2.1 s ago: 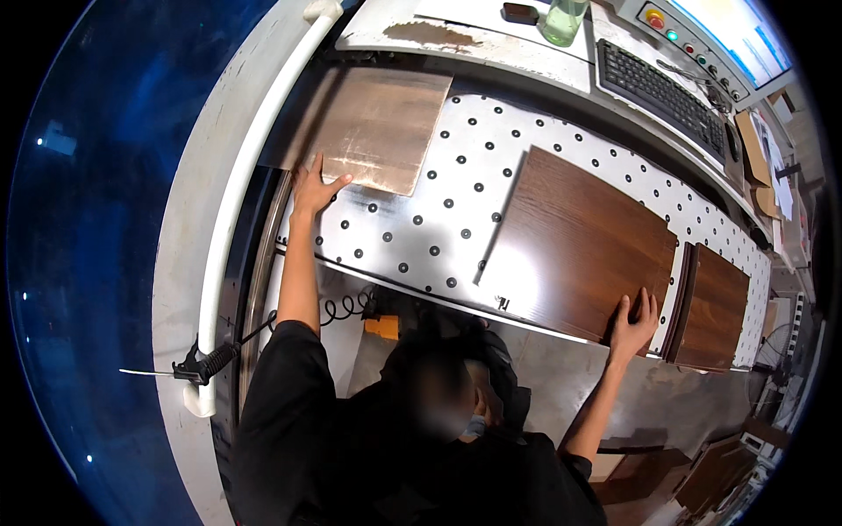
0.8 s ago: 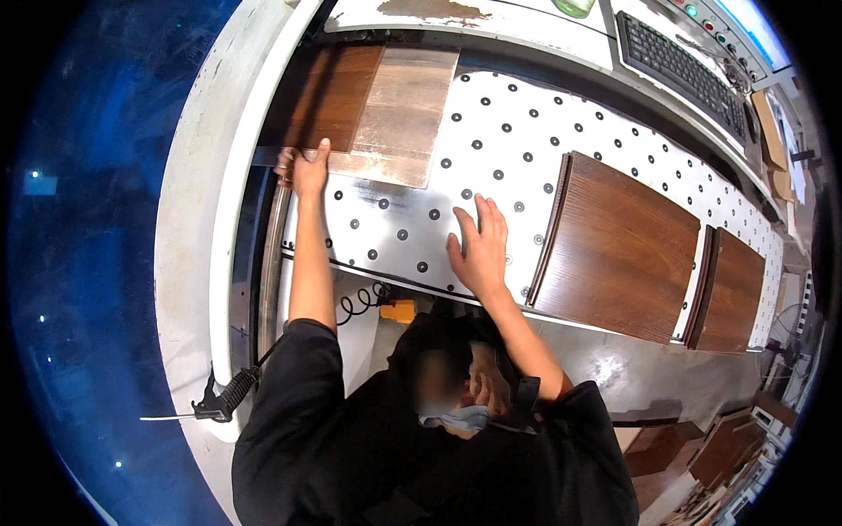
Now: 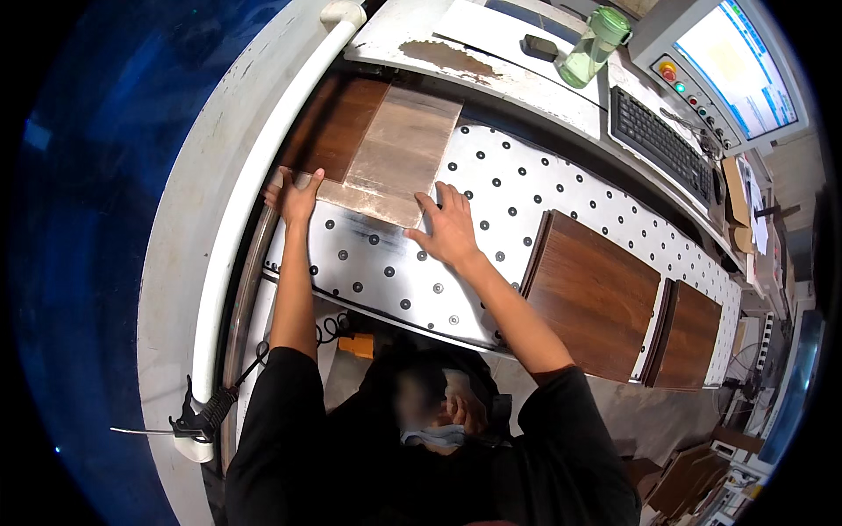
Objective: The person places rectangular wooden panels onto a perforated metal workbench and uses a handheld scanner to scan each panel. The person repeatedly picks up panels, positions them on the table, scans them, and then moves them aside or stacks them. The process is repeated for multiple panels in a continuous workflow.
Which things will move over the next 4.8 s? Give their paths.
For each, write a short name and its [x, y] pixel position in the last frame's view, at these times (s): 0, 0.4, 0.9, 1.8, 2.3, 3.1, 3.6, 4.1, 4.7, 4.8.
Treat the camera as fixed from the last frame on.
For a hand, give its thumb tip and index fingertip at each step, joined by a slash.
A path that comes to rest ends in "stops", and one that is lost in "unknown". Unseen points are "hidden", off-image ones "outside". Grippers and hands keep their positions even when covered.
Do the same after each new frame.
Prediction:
black air blow gun: [203, 417] [203, 417] [203, 417] [203, 417] [203, 417] [203, 417] [214, 374] [509, 372] [500, 377] [496, 374]
dark brown wooden panel: [329, 128] [323, 130] [324, 126] [322, 129] [330, 130] [355, 159] stops
worn light brown board: [388, 154] [386, 157] [385, 156] [386, 160] [384, 155] [404, 179] stops
left hand: [321, 172]/[280, 166] [315, 179]/[277, 173] [308, 183]/[272, 176] [314, 180]/[276, 174] [323, 170]/[284, 165] [332, 398]/[292, 388] [238, 347]/[187, 356] [508, 391]/[520, 357] [503, 394]/[510, 361] [500, 392]/[505, 360]
right hand: [408, 233]/[420, 196] [403, 234]/[410, 205] [333, 213]/[345, 173] [333, 212]/[347, 171] [366, 255]/[367, 226] [388, 283]/[393, 254] [444, 308]/[444, 284] [622, 337]/[623, 330] [617, 328]/[621, 322] [618, 327]/[621, 322]

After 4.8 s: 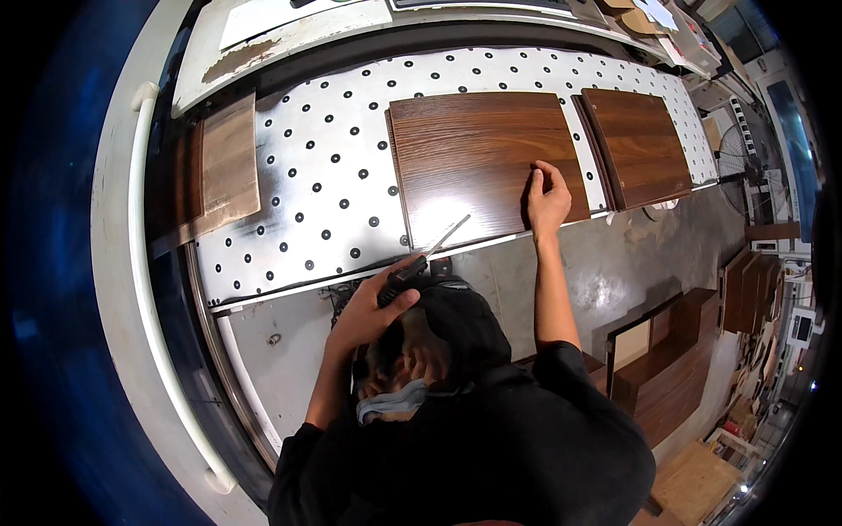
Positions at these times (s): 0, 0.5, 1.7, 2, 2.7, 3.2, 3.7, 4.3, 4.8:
black air blow gun: [403, 279] [407, 296] [359, 298] [366, 316] [369, 319] [377, 323] [373, 290] [391, 231] [415, 217]
dark brown wooden panel: [182, 181] [182, 181] [182, 181] [182, 181] [182, 181] [182, 181] [182, 181] [182, 181] [209, 161]
left hand: [419, 294]/[417, 262] [428, 312]/[435, 271] [373, 314]/[378, 287] [373, 337]/[383, 307] [382, 338]/[392, 308] [385, 345]/[404, 315] [392, 308]/[399, 278] [418, 245]/[384, 194] [275, 179]/[237, 166]
right hand: [539, 169]/[540, 163] [556, 154]/[563, 149] [565, 152]/[576, 149] [565, 150]/[577, 147] [566, 149]/[577, 144] [566, 150]/[576, 146] [569, 161]/[568, 151] [388, 278]/[393, 205] [417, 236]/[400, 230]

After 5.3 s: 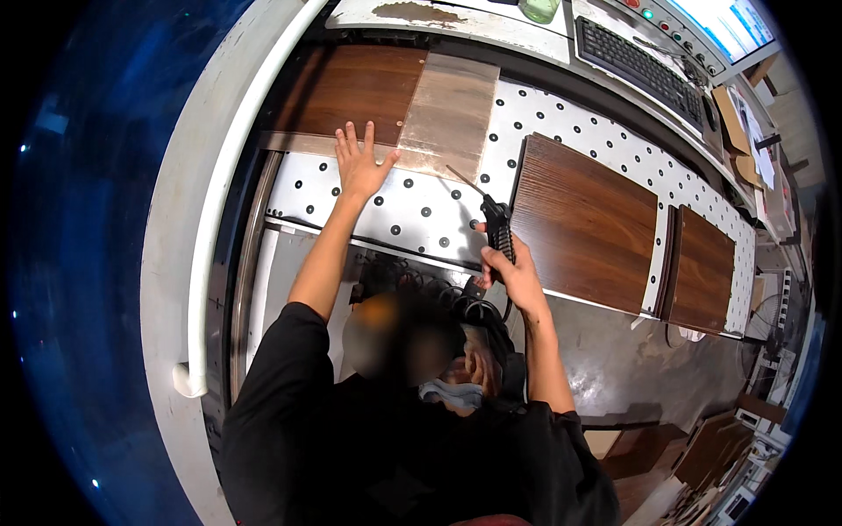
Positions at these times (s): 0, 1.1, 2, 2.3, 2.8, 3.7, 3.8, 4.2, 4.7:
black air blow gun: [497, 229] [493, 257] [362, 245] [279, 237] [304, 140] [168, 298] [168, 327] [193, 334] [193, 334]
dark brown wooden panel: [349, 95] [373, 158] [367, 158] [373, 155] [373, 155] [373, 155] [373, 155] [373, 155] [381, 150]
left hand: [401, 153]/[369, 122] [420, 238]/[403, 205] [369, 241]/[381, 252] [286, 223]/[297, 240] [315, 118]/[322, 136] [189, 281]/[185, 264] [177, 300]/[165, 294] [244, 305]/[187, 299] [304, 164]/[282, 154]
right hand: [483, 254]/[475, 235] [489, 273]/[482, 264] [424, 236]/[439, 193] [424, 236]/[438, 197] [423, 235]/[437, 196] [425, 238]/[438, 199] [425, 238]/[437, 199] [426, 235]/[450, 199] [417, 217]/[450, 195]

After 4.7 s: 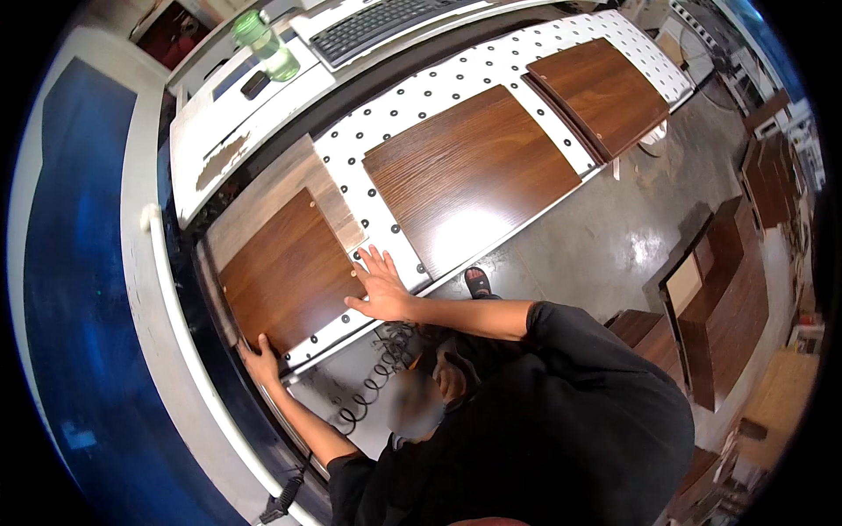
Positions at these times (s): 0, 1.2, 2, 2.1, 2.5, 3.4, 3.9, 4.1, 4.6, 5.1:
dark brown wooden panel: [289, 277] [604, 113] [600, 87] stops
dark brown wooden panel: [471, 176] [471, 176] [471, 176] [465, 174] [461, 175] [277, 288] [248, 264] [245, 262] [244, 263] [235, 275]
worn light brown board: [279, 210] [279, 210] [271, 236] [260, 245] [250, 256] [227, 228] [255, 260] [252, 258] [251, 260] [259, 250]
left hand: [260, 334]/[242, 340] [527, 182]/[503, 146] [304, 270]/[267, 280] [297, 271]/[261, 283] [276, 290]/[244, 298] [272, 330]/[256, 358] [275, 280]/[254, 314] [270, 276]/[249, 311] [274, 278]/[250, 307] [244, 306]/[226, 327]
right hand: [352, 298]/[359, 260] [609, 156]/[636, 161] [578, 132]/[594, 114] [537, 151]/[547, 127] [521, 153]/[531, 133] [359, 277]/[346, 246] [364, 289]/[346, 253] unknown

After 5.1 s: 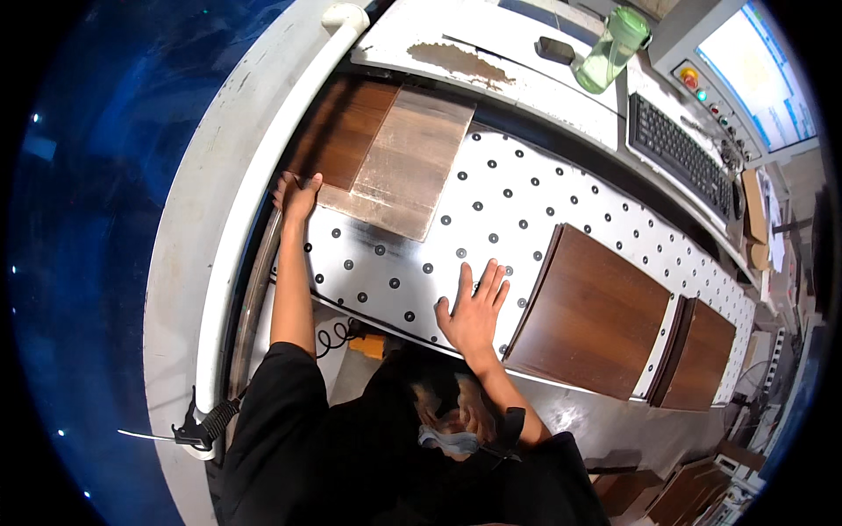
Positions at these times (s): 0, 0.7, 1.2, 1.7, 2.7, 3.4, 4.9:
black air blow gun: [205, 423] [205, 423] [205, 423] [205, 423] hidden hidden [256, 384]
dark brown wooden panel: [338, 133] [349, 132] [334, 132] [328, 135] [334, 124] [340, 117] [338, 170]
worn light brown board: [399, 160] [399, 161] [398, 163] [397, 163] [394, 146] [395, 141] [397, 184]
left hand: [323, 174]/[285, 167] [324, 174]/[293, 169] [315, 178]/[285, 174] [311, 180]/[280, 176] [312, 171]/[285, 168] [319, 164]/[291, 157] [279, 376]/[251, 335]
right hand: [446, 300]/[470, 266] [425, 241]/[441, 197] [419, 241]/[427, 204] [342, 217]/[357, 171] [344, 214]/[357, 171] [395, 296]/[404, 264] [441, 313]/[434, 294]

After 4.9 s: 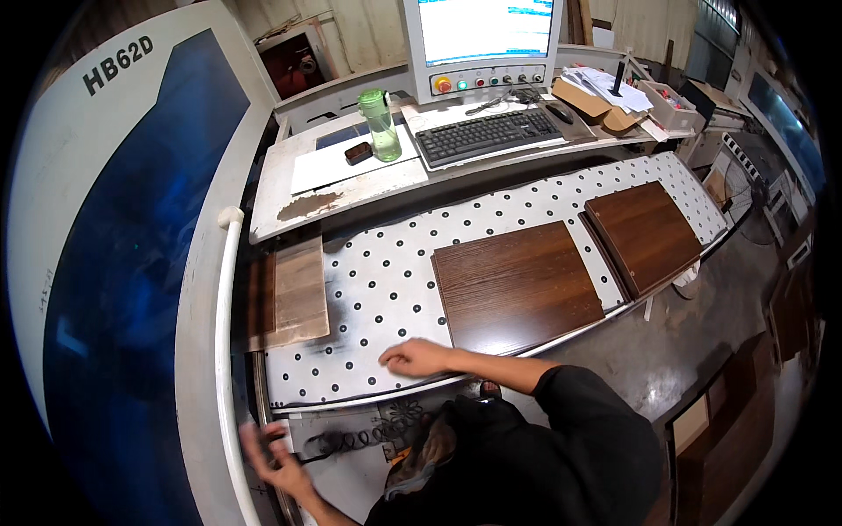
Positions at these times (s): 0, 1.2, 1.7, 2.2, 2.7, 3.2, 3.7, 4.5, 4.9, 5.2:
black air blow gun: [264, 447] [462, 414] [495, 412] [437, 404] [400, 360] [383, 468] [387, 464] [471, 313] [455, 368] [455, 346]
dark brown wooden panel: [259, 296] [259, 296] [259, 296] [259, 296] [259, 296] [259, 296] [259, 296] [259, 296] [289, 287] [292, 290]
left hand: [282, 442]/[256, 423] [467, 436]/[496, 422] [496, 434]/[525, 430] [450, 415]/[463, 388] [409, 373]/[370, 335] [272, 403]/[289, 378] [322, 381]/[335, 376] [313, 344]/[303, 337] [311, 303]/[293, 294] [325, 306]/[307, 296]
right hand: [396, 368]/[387, 361] [434, 305]/[435, 306] [379, 352]/[380, 355] [439, 351]/[426, 335] [399, 378]/[390, 340] [404, 477]/[401, 473] [405, 477]/[409, 467] [456, 326]/[471, 340] [443, 381]/[460, 385] [440, 358]/[454, 357]

